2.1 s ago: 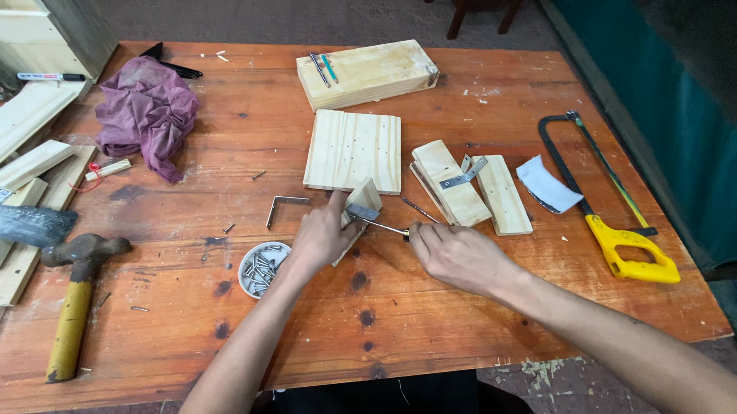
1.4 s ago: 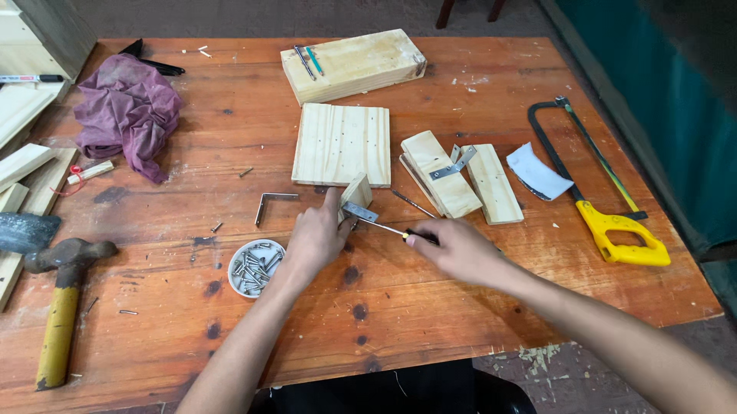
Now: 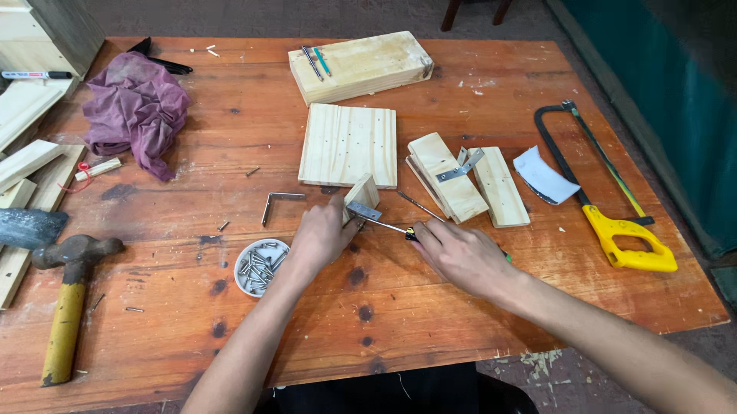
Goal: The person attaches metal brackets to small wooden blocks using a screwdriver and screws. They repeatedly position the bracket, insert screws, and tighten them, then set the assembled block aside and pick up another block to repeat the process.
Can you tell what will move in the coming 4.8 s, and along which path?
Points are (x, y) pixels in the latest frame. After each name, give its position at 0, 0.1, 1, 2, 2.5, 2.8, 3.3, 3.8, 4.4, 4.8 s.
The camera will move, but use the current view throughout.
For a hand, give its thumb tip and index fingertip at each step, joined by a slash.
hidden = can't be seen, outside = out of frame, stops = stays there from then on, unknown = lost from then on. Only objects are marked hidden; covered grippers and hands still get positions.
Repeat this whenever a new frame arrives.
right hand: (418, 245)/(415, 230) (418, 244)/(416, 230) (426, 243)/(420, 233) (409, 236)/(405, 256) (423, 244)/(419, 233) (407, 229)/(406, 251) (415, 246)/(414, 233) (418, 243)/(416, 230) (419, 242)/(417, 229) (426, 237)/(418, 226)

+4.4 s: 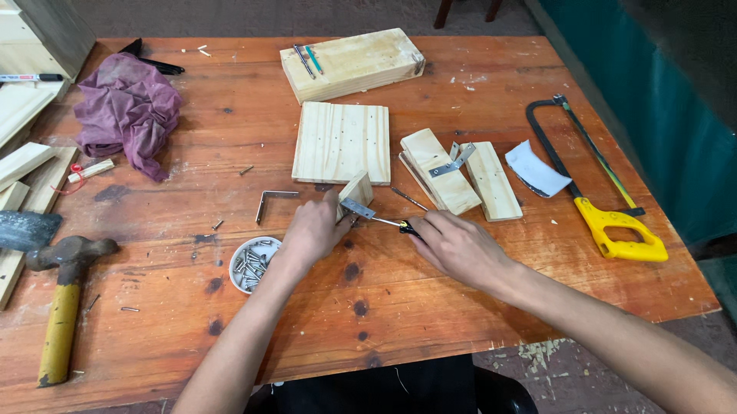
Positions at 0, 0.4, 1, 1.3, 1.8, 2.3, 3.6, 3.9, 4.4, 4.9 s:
black and yellow screwdriver: (402, 225) (400, 226) (398, 236) (395, 230) (397, 237) (390, 239) (386, 233) (395, 227) stops
right hand: (412, 238)/(410, 225) (420, 233)/(412, 222) (401, 234)/(398, 251) (416, 243)/(411, 233) (403, 229)/(399, 251) (393, 256)/(403, 260) (403, 252)/(402, 246) (397, 238)/(407, 247) (401, 239)/(399, 249) (415, 240)/(404, 229)

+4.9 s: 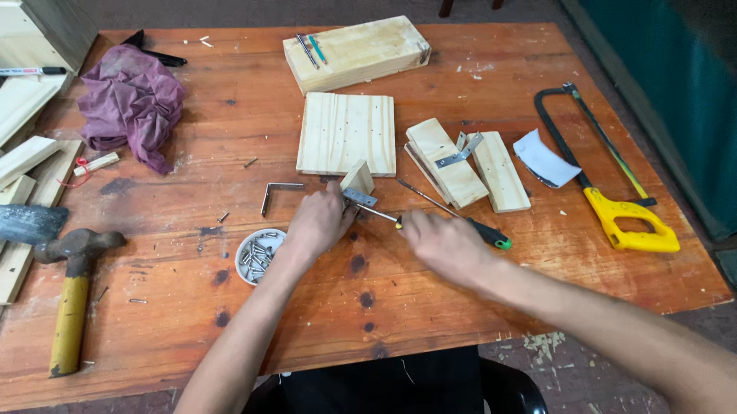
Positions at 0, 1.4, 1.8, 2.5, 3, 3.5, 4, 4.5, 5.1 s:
black and yellow screwdriver: (396, 221) (392, 206) (392, 198) (393, 196) (392, 192) (402, 206) (395, 212) (397, 205) (391, 226)
right hand: (420, 232)/(409, 221) (415, 223)/(410, 211) (409, 219)/(404, 208) (403, 215)/(399, 229) (405, 213)/(404, 215) (406, 218)/(402, 233) (419, 226)/(412, 219) (408, 218)/(411, 231) (420, 249)/(416, 238)

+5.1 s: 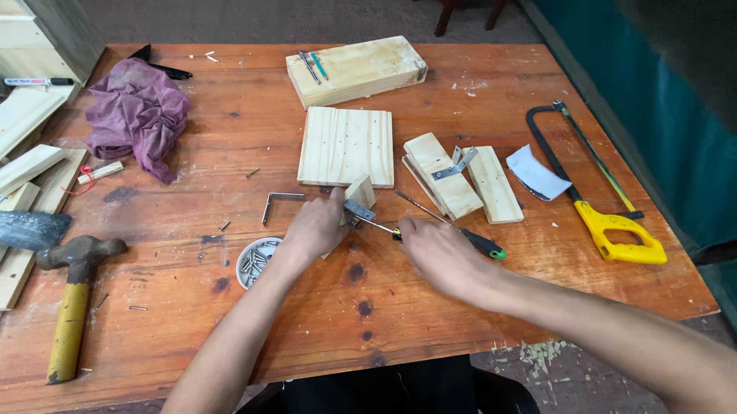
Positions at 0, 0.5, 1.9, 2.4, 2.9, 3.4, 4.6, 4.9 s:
black and yellow screwdriver: (395, 233) (382, 232) (400, 215) stops
small wooden block with attached bracket: (356, 206) (354, 209) (353, 227) (366, 244) (373, 240) (372, 186) stops
left hand: (346, 231)/(337, 209) (347, 231)/(335, 209) (358, 228)/(348, 212) (379, 241)/(375, 227) (372, 231)/(369, 218) (341, 200)/(325, 175) (459, 240)/(462, 234) (471, 243)/(471, 238)
right hand: (418, 259)/(415, 248) (405, 252)/(395, 224) (404, 228)/(405, 212) (400, 251)/(392, 199) (394, 260)/(390, 215) (391, 213)/(392, 172) (486, 224)/(511, 194) (481, 218)/(511, 188)

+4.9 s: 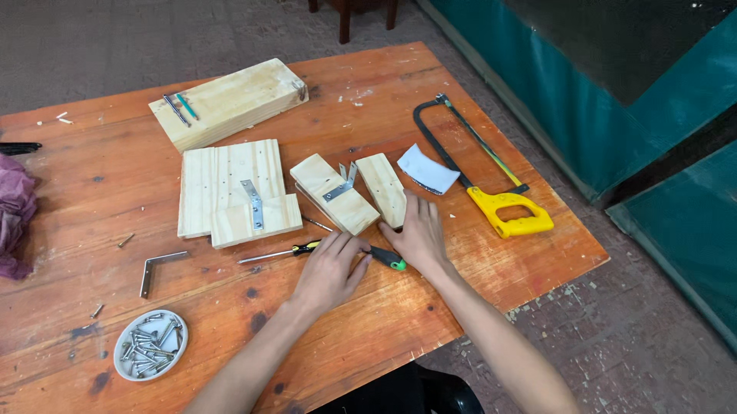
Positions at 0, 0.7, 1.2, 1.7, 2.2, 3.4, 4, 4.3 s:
small wooden block with drilled holes: (385, 189) (322, 270) (276, 321) (271, 323) (268, 328) stops
metal L-bracket: (150, 261) (150, 261) (150, 261) (150, 261) (150, 261) (280, 300) stops
left hand: (368, 259)/(366, 254) (280, 340)/(268, 316) (268, 355)/(237, 317) (268, 355)/(241, 310) (176, 301)/(160, 293) (276, 348)/(251, 316) (281, 343)/(260, 305) (278, 337)/(262, 306)
right hand: (381, 227)/(403, 191) (354, 320)/(368, 275) (322, 336)/(317, 308) (310, 337)/(300, 308) (223, 317)/(214, 293) (267, 285)/(276, 287) (268, 297)/(268, 293) (271, 298)/(267, 291)

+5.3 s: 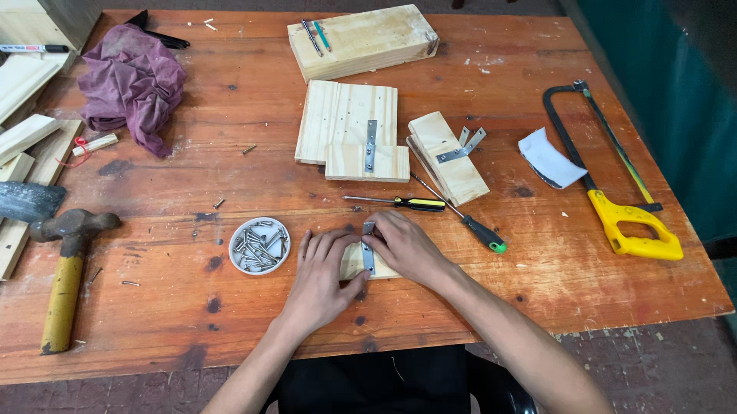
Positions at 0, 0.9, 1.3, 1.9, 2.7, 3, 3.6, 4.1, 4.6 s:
black and yellow screwdriver: (395, 201) (395, 201) (395, 201) (395, 201) (395, 201) (395, 201) (395, 201) (395, 201) (410, 203)
left hand: (366, 275)/(361, 240) (310, 262)/(306, 241) (237, 251)/(240, 236) (239, 250)/(235, 229) (243, 250)/(242, 235) (271, 255)/(273, 244) (360, 270)/(362, 267) (360, 272)/(364, 266) (368, 273)/(370, 264)
right hand: (367, 240)/(367, 229) (355, 255)/(354, 244) (288, 255)/(280, 241) (253, 240)/(251, 233) (262, 242)/(258, 230) (309, 271)/(305, 264) (377, 270)/(371, 262) (410, 236)/(407, 215) (430, 214)/(435, 193)

